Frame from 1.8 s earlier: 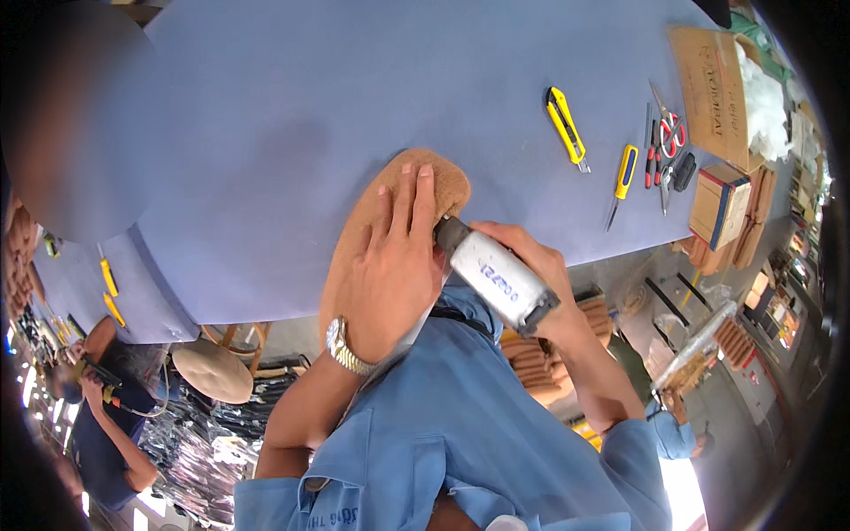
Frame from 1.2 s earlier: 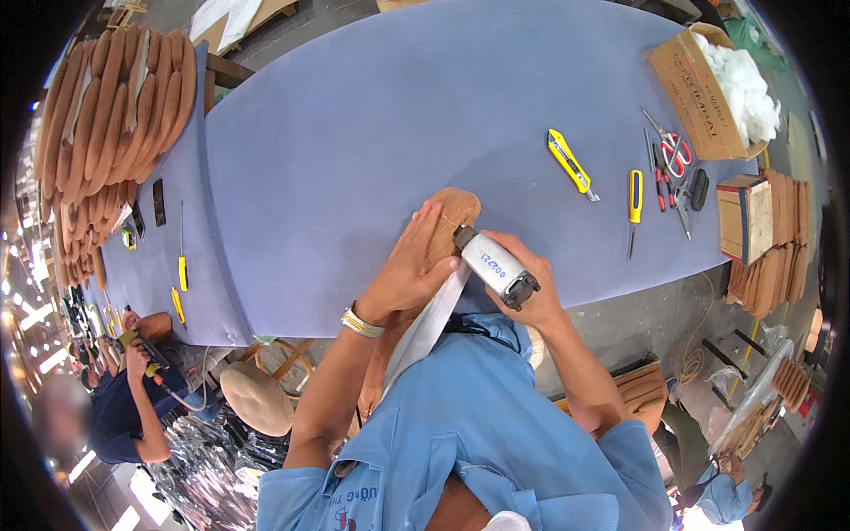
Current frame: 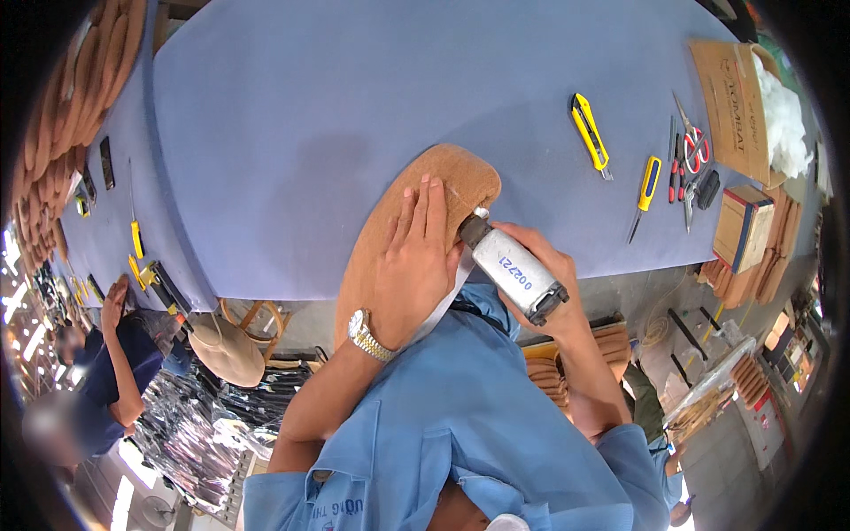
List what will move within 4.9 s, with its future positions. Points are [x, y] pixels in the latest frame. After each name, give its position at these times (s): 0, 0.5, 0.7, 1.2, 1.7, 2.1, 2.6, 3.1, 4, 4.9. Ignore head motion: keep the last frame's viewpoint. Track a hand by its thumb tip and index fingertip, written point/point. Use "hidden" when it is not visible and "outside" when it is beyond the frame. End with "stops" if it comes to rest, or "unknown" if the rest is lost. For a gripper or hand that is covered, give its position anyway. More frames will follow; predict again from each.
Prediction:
silver pneumatic staple gun: [513, 269] [505, 280] [504, 274] [463, 267] [470, 281] [464, 282] [472, 287] [462, 289] [481, 277] [474, 297]
left hand: [446, 247]/[431, 181] [437, 248]/[429, 179] [443, 250]/[432, 179] [416, 242]/[400, 170] [417, 243]/[401, 176] [411, 247]/[403, 180] [415, 245]/[400, 179] [411, 253]/[401, 186] [433, 259]/[411, 204] [407, 263]/[396, 205]
right hand: [495, 282]/[496, 226] [486, 298]/[492, 233] [483, 295]/[486, 229] [452, 282]/[469, 224] [461, 291]/[468, 237] [458, 295]/[463, 236] [460, 299]/[469, 245] [454, 306]/[458, 244] [472, 289]/[475, 245] [462, 310]/[461, 259]

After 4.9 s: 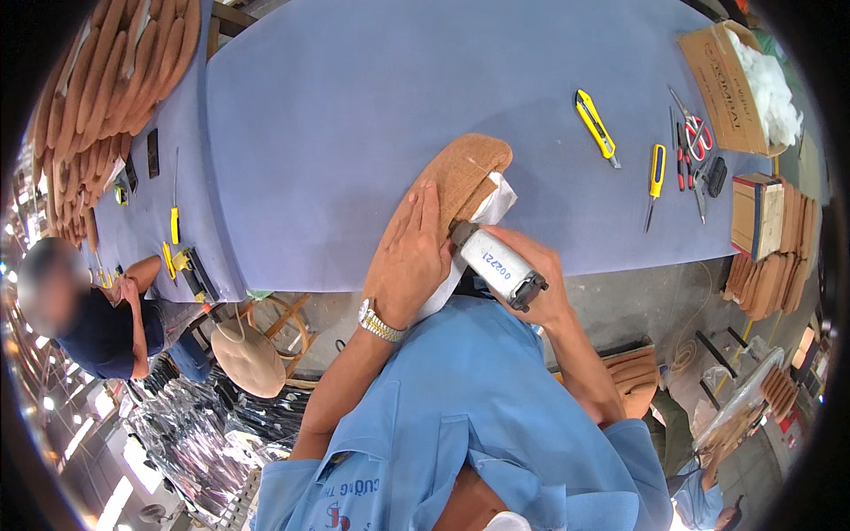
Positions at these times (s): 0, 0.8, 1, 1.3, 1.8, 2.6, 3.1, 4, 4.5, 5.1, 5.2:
silver pneumatic staple gun: [498, 264] [492, 275] [494, 278] [493, 274] [535, 227] [520, 244] [519, 254] [514, 265] [514, 278] [504, 259] [509, 259]
brown upholstered panel with white lining: [432, 226] [430, 228] [426, 230] [424, 232] [457, 227] [464, 214] [455, 214] [450, 214] [450, 217] [450, 221] [453, 225]
left hand: [436, 241]/[427, 181] [441, 243]/[422, 182] [442, 248]/[425, 187] [445, 249]/[428, 186] [469, 210]/[467, 154] [469, 232]/[445, 178] [461, 239]/[447, 181] [456, 243]/[443, 180] [464, 250]/[447, 184] [430, 210]/[430, 180] [433, 219]/[432, 185]
right hand: [487, 280]/[485, 224] [482, 290]/[478, 236] [484, 294]/[479, 238] [481, 291]/[476, 239] [521, 251]/[521, 203] [509, 261]/[510, 209] [506, 271]/[503, 217] [502, 281]/[500, 228] [503, 294]/[497, 235] [494, 279]/[491, 231] [495, 279]/[494, 231]

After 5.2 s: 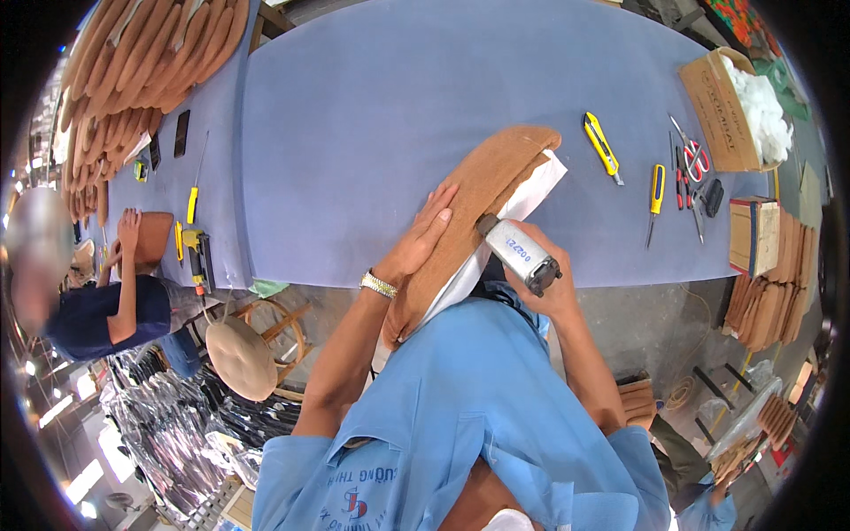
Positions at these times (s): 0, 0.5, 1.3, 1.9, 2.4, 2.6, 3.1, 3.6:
silver pneumatic staple gun: [519, 254] [515, 263] [508, 275] [507, 281] [503, 271] [499, 260] [509, 252] [503, 271]
left hand: [450, 215]/[450, 189] [465, 251]/[448, 197] [463, 257]/[449, 200] [457, 261]/[449, 200] [458, 249]/[454, 193] [431, 217]/[435, 194] [467, 259]/[437, 210] [458, 265]/[428, 212]
right hand: [506, 273]/[507, 225] [502, 279]/[503, 229] [497, 288]/[496, 239] [498, 292]/[494, 246] [494, 288]/[489, 243] [492, 277]/[485, 231] [502, 270]/[492, 226] [495, 289]/[484, 239]

